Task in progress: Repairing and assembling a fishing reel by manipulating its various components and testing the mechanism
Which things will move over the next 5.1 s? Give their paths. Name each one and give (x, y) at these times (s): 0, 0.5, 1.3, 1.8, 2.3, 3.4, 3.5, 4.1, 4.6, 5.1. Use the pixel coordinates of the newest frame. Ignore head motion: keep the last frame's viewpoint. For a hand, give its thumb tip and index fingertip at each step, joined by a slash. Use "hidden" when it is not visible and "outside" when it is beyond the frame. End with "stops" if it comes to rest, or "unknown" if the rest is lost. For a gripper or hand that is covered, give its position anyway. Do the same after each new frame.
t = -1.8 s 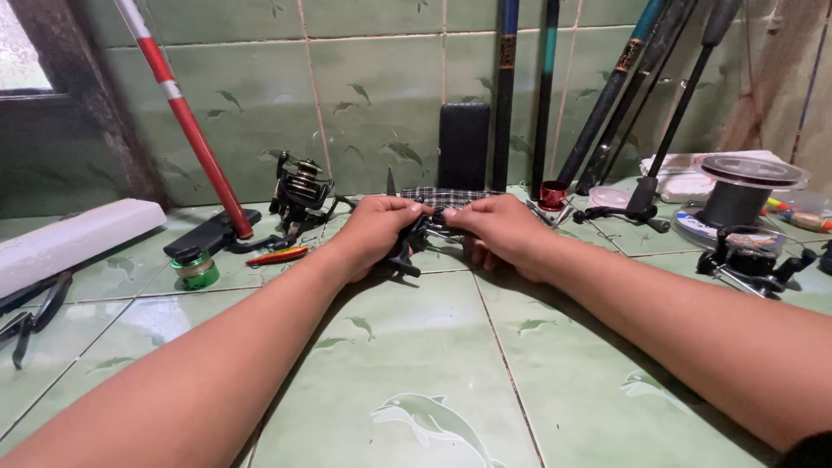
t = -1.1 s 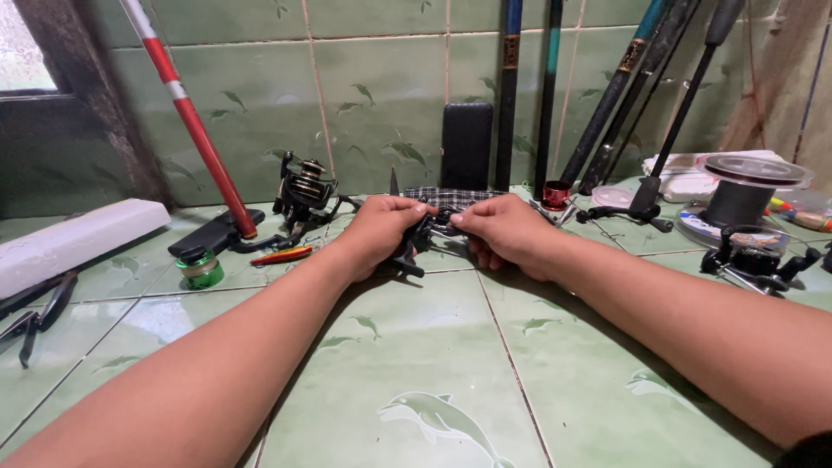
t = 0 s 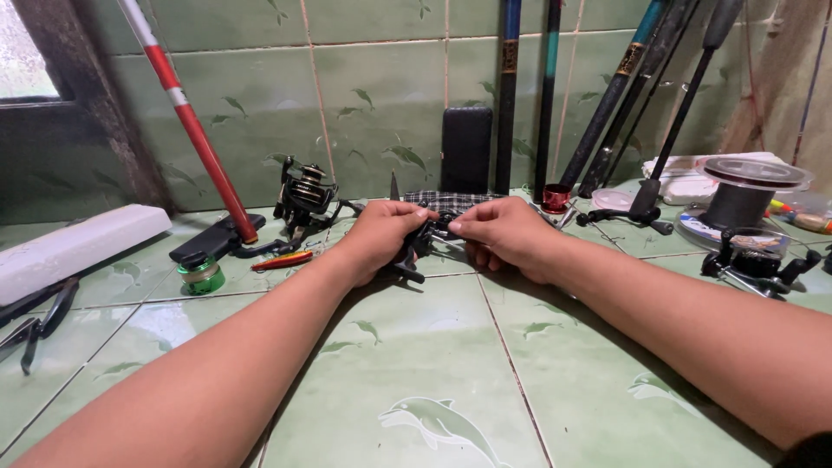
right hand: (457, 233)/(457, 231) (457, 232)/(457, 230) (450, 246)/(452, 240) (452, 239)/(451, 241) (464, 212)/(460, 208) (459, 216)/(453, 214) (459, 218)/(452, 216) (456, 220)/(451, 220) (457, 220)/(448, 217) (508, 199)/(502, 184)

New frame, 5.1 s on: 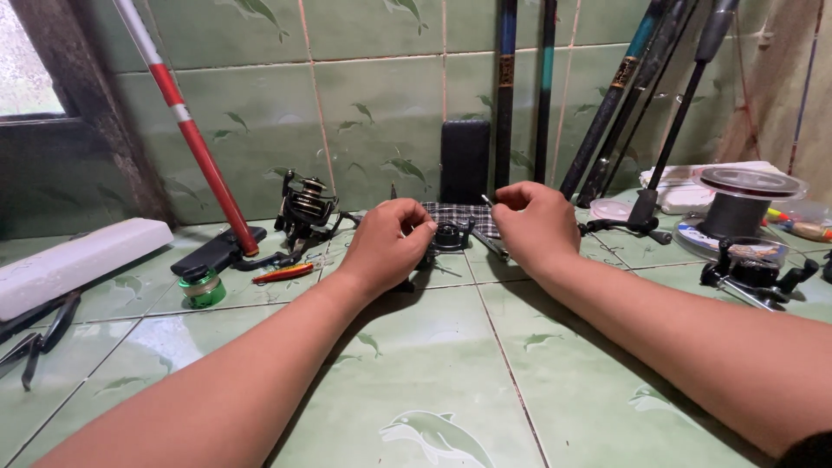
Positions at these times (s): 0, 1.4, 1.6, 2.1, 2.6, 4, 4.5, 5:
black fishing reel body: (419, 269) (419, 269) (419, 269) (419, 269) (419, 269) (419, 269) (419, 269) (402, 272)
left hand: (430, 230)/(430, 233) (441, 221)/(444, 222) (441, 221)/(444, 219) (444, 220)/(445, 222) (441, 214)/(445, 228) (414, 233)/(419, 231) (417, 255)/(430, 245) (418, 266)/(429, 246)
right hand: (505, 212)/(499, 197) (457, 225)/(449, 216) (456, 224)/(450, 216) (456, 222)/(451, 215) (456, 224)/(449, 217) (486, 203)/(484, 201) (473, 252)/(493, 258) (477, 256)/(483, 256)

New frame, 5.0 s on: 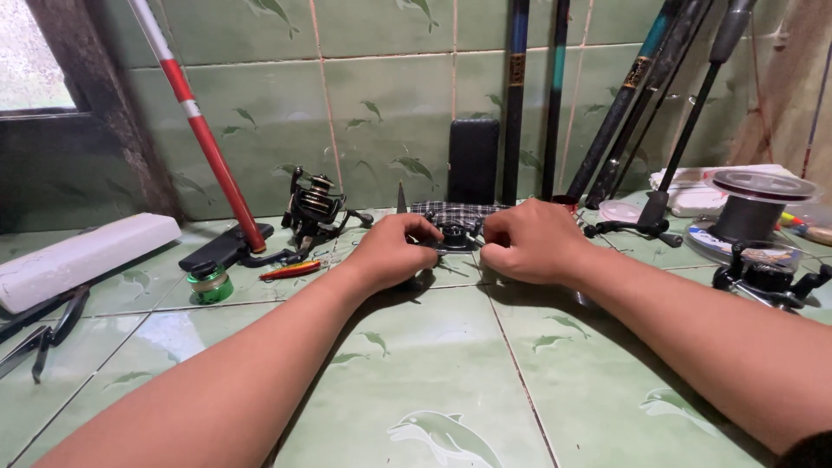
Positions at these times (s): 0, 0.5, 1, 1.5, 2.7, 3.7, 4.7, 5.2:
black fishing reel body: (419, 266) (419, 263) (420, 263) (404, 241) (417, 243) (427, 246) stops
small silver screwdriver: hidden (474, 241) (470, 230) (468, 208) (456, 237) (464, 231) (453, 233) (454, 236)
left hand: (431, 263)/(441, 242) (427, 258)/(435, 243) (429, 260)/(435, 241) (418, 232)/(425, 217) (419, 224)/(432, 213) (428, 212)/(449, 213) (426, 217)/(444, 217) (426, 220)/(444, 218)
right hand: (491, 253)/(496, 253) (485, 238)/(481, 245) (480, 236)/(480, 245) (485, 218)/(480, 221) (466, 242)/(465, 242) (465, 245)/(463, 256) stops

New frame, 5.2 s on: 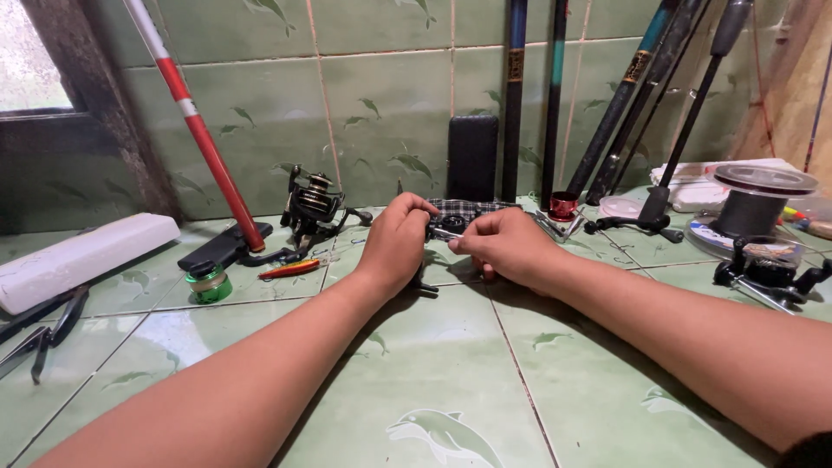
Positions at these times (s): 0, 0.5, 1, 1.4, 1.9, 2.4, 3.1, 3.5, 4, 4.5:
left hand: (421, 220)/(440, 218) (422, 218)/(439, 217) (423, 218)/(442, 218) (423, 220)/(441, 218) (423, 222)/(440, 220) (424, 223)/(441, 222) (427, 224)/(444, 223) (428, 222)/(445, 219) (433, 210)/(450, 203) (408, 204)/(424, 203)
right hand: (459, 248)/(461, 254) (455, 252)/(461, 249) (457, 262)/(460, 250) (457, 260)/(461, 253) (458, 262)/(460, 253) (458, 270)/(457, 252) (457, 255)/(460, 261) (451, 257)/(449, 249) (454, 237)/(449, 229) (465, 229)/(461, 221)

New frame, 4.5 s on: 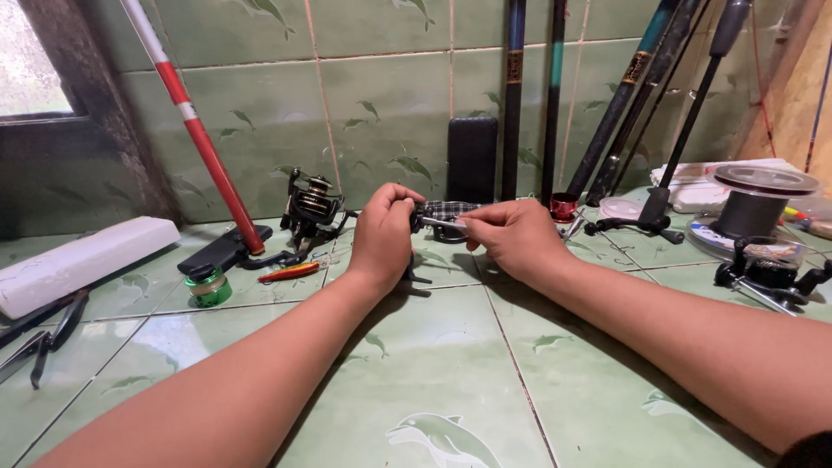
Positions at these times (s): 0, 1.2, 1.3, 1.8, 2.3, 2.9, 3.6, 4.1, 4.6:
black fishing reel body: (412, 237) (421, 274) stops
left hand: (408, 203)/(424, 203) (446, 215)/(444, 223) (442, 212)/(442, 219) (437, 216)/(440, 218) (448, 216)/(449, 219) (449, 213)/(452, 211) (456, 214)/(453, 210) (456, 212)/(449, 218) (452, 208)/(453, 208)
right hand: (465, 228)/(461, 220) (460, 228)/(454, 213) (467, 228)/(462, 212) (485, 247)/(481, 239) (465, 218)/(458, 209) stops

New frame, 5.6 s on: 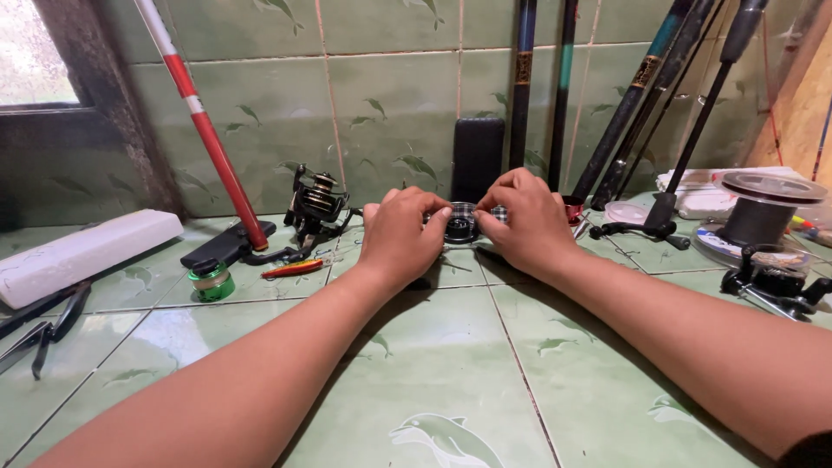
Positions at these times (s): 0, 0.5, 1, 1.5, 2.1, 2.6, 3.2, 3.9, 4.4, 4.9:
black fishing reel body: (426, 273) (426, 273) (426, 273) (422, 261) (435, 252) (431, 248) (416, 252) (418, 256) hidden hidden
small metal pinion gear with bearing: hidden hidden hidden hidden (452, 241) (458, 237) (482, 209) (500, 194) (473, 212) (466, 210)
left hand: (447, 214)/(448, 214) (439, 219)/(443, 223) (428, 219)/(432, 222) (429, 264)/(440, 242) (443, 254)/(451, 224) (437, 249)/(443, 223) (419, 246)/(425, 225) (428, 239)/(431, 218) (461, 224)/(461, 210) (459, 215)/(455, 208)
right hand: (481, 215)/(484, 215) (469, 224)/(474, 222) (493, 203)/(494, 205) (490, 250)/(493, 252) (464, 249)/(469, 242) (470, 240)/(471, 236) (496, 211)/(490, 210) (511, 190)/(502, 207) (488, 203)/(485, 228) (478, 212)/(473, 209)

